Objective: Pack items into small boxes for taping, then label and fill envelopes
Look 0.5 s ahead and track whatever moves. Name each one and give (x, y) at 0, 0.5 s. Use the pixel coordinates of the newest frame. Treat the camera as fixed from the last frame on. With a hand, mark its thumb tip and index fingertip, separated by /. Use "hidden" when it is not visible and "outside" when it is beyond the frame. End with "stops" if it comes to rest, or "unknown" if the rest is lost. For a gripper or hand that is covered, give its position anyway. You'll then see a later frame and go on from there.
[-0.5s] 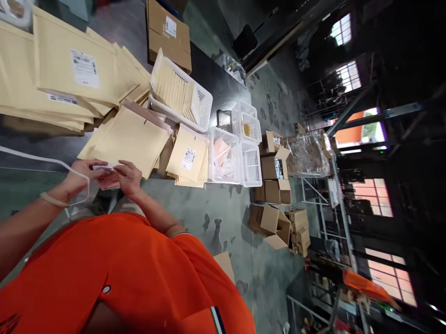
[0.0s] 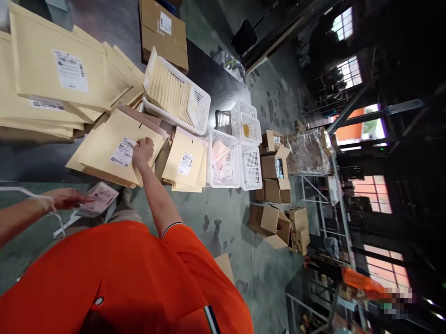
right hand: (136, 146)/(137, 141) (142, 156)/(146, 146)

